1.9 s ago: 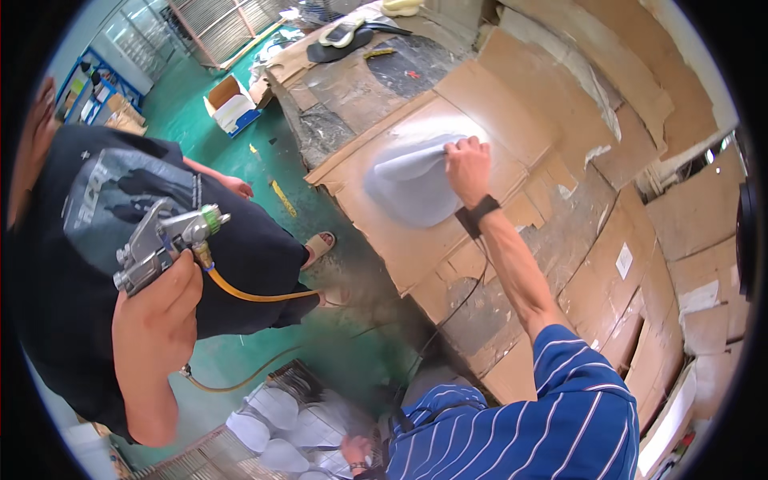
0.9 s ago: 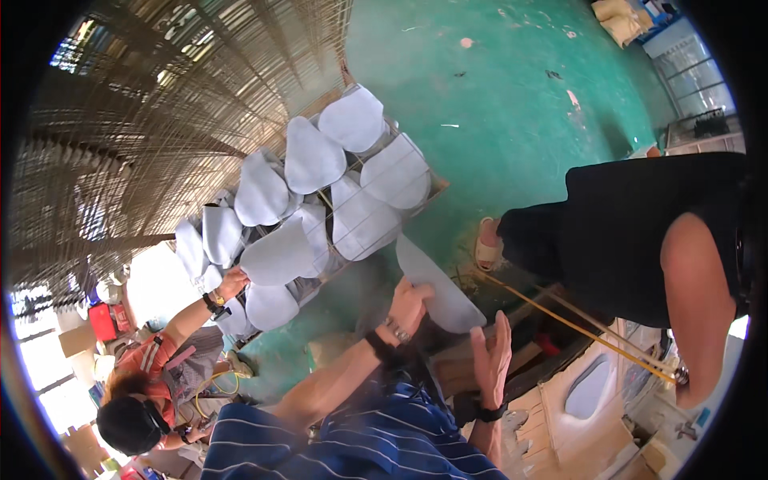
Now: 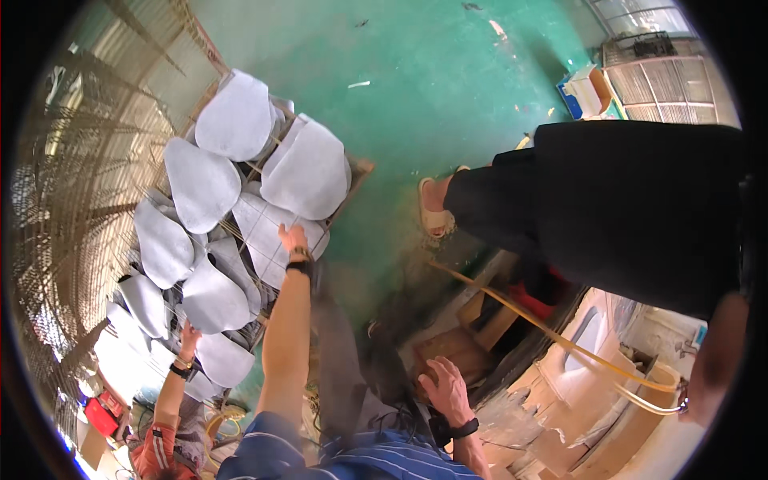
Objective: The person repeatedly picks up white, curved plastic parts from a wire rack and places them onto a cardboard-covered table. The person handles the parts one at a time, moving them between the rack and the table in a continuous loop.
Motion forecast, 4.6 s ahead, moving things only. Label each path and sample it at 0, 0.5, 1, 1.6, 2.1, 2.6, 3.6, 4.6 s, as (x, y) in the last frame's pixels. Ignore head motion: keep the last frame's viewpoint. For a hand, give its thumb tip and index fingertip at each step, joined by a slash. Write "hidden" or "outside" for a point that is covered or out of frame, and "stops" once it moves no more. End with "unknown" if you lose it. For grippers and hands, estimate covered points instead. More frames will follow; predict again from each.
white saddle-shaped piece: (583, 340) (583, 340) (583, 340) (588, 345) (641, 377) (559, 414) (265, 238) (279, 251)
left hand: (292, 220)/(297, 219) (313, 313)/(309, 308) (352, 301)/(347, 284) (531, 374)/(541, 366) (556, 355)/(559, 353) (553, 404)/(553, 394) (296, 273)/(291, 266) (76, 331)/(84, 316)
right hand: (422, 379)/(431, 362) (476, 393)/(483, 381) (534, 377)/(530, 381) (568, 356)/(571, 359) (628, 397)/(628, 396) (558, 437)/(563, 432) (409, 353)/(412, 332) (417, 352)/(416, 333)

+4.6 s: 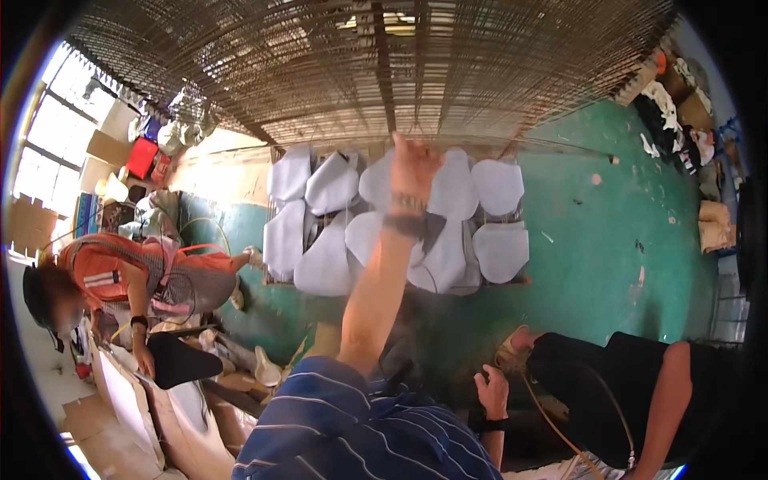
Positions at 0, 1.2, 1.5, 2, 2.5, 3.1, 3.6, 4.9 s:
white saddle-shaped piece: outside outside outside outside (522, 401) (551, 205) (499, 178) (499, 178)
wire grid shelf: (402, 134) hidden hidden hidden (411, 226) stops
left hand: (394, 135)/(415, 145) (451, 323)/(446, 317) (452, 329)/(452, 323) (483, 377)/(485, 371) (489, 416)/(503, 409) (536, 217)/(545, 210) (471, 199)/(466, 196) (464, 343)/(465, 338)
right hand: (478, 376)/(486, 366) outside outside outside (505, 440)/(511, 440) (510, 376)/(524, 378) (458, 385)/(472, 384) (452, 457)/(447, 452)

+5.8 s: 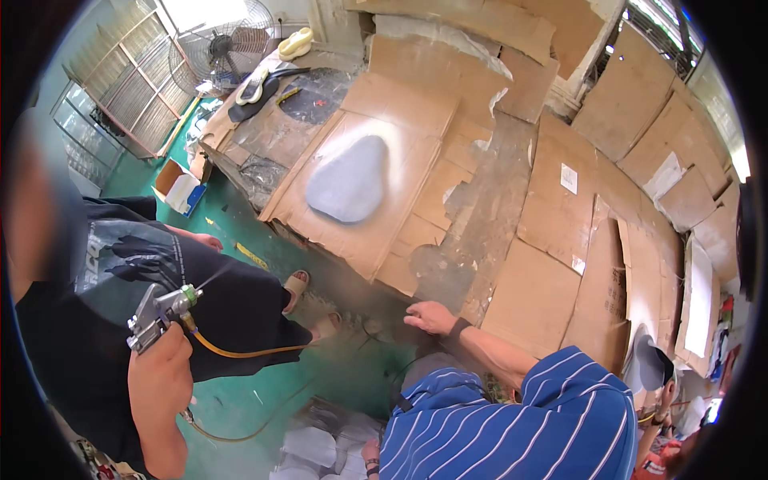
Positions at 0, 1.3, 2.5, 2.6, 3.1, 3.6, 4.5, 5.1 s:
white saddle-shaped piece: (348, 181) (346, 182) (333, 430) (325, 466) outside outside hidden hidden
left hand: (375, 436)/(373, 434) (390, 435)/(386, 433) (350, 411)/(350, 398) (346, 445)/(338, 438) outside (358, 476)/(363, 479) (384, 439)/(387, 438) (376, 438)/(369, 436)
right hand: (402, 321)/(406, 316) (364, 206)/(369, 197) (362, 397)/(350, 385) (356, 433)/(342, 422) (338, 441)/(324, 428) (385, 408)/(373, 400) (402, 353)/(398, 339) (380, 272)/(389, 266)

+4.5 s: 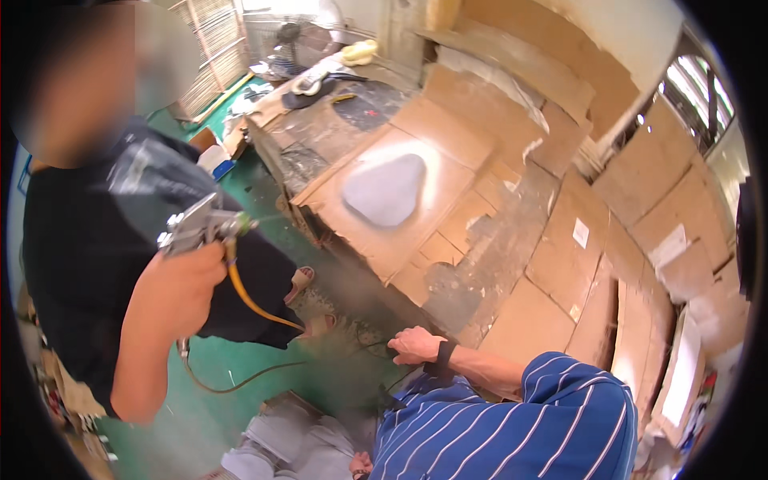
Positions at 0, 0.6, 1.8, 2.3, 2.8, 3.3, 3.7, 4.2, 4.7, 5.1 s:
white saddle-shaped piece: (385, 190) (385, 190) (355, 238) outside outside outside stops
left hand: (352, 448)/(354, 448) (346, 443)/(338, 441) (363, 397)/(363, 384) (342, 475)/(330, 471) outside outside (352, 467)/(346, 464) (341, 449)/(346, 447) (338, 424)/(334, 419) (354, 452)/(345, 448)
right hand: (397, 360)/(396, 347) (394, 280)/(403, 276) (398, 220)/(397, 209) (346, 466)/(331, 455) (331, 448)/(311, 439) (365, 426)/(350, 418) (365, 423)/(353, 414) (384, 367)/(389, 357) (397, 323)/(405, 316) (384, 227)/(394, 219)

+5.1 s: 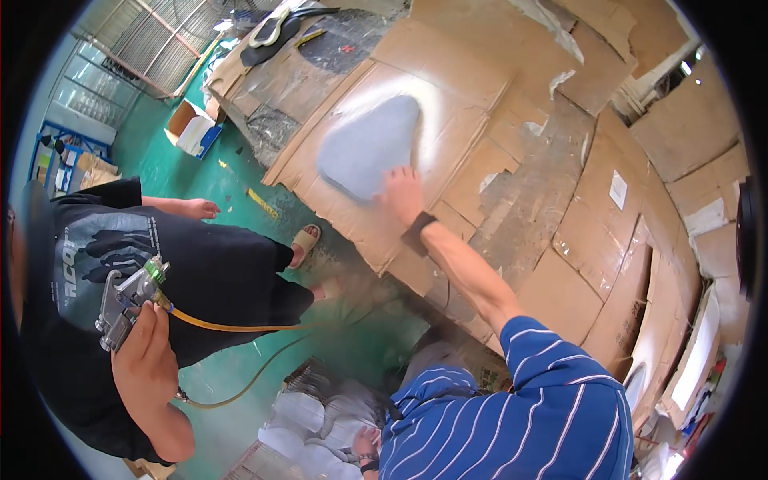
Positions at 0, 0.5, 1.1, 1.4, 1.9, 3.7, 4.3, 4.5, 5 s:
white saddle-shaped piece: (367, 149) (350, 113) (339, 330) (347, 446) (283, 432) (295, 414) stops
white saddle-shaped piece: hidden (358, 163) (358, 163) (358, 163) (358, 163) (358, 163) (345, 124) (321, 99) (314, 411)
left hand: (369, 432)/(361, 426) (372, 438)/(367, 432) (380, 410)/(386, 390) (357, 445)/(348, 440) (293, 439)/(286, 440) (360, 431)/(353, 426) (375, 439)/(369, 435) (358, 430)/(351, 422) (353, 414)/(360, 389)
right hand: (370, 198)/(381, 186) (384, 113)/(387, 112) (378, 328)/(375, 316) (355, 450)/(345, 445) (321, 434)/(302, 417) (380, 284)/(390, 276) (378, 132)/(381, 128) (372, 98)/(374, 93) (358, 395)/(351, 392)

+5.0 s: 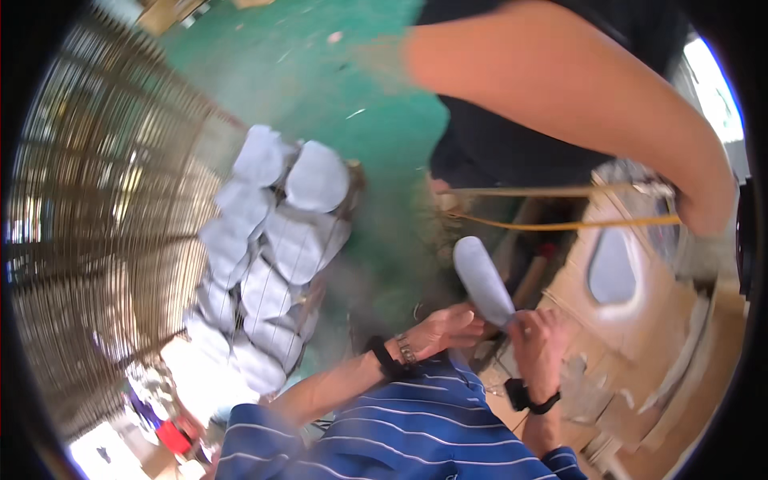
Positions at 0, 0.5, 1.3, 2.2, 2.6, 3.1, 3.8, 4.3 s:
white saddle-shaped piece: (484, 281) (278, 252) (297, 234) stops
white saddle-shaped piece: (612, 266) (612, 266) (612, 266) (612, 266) (612, 266) (645, 256) (409, 278) (262, 272)
left hand: (461, 313)/(475, 308) (279, 266)/(277, 258) (363, 271)/(365, 267) (347, 290)/(345, 278) (356, 289)/(353, 279) (345, 294)/(342, 283) (401, 307)/(410, 293) (268, 286)/(257, 275)
right hand: (515, 327)/(519, 321) (341, 264)/(356, 233) (425, 313)/(430, 294) (512, 319)/(517, 319) (587, 274)/(594, 281) (642, 285)/(642, 285) (444, 324)/(447, 316) (299, 282)/(301, 248)

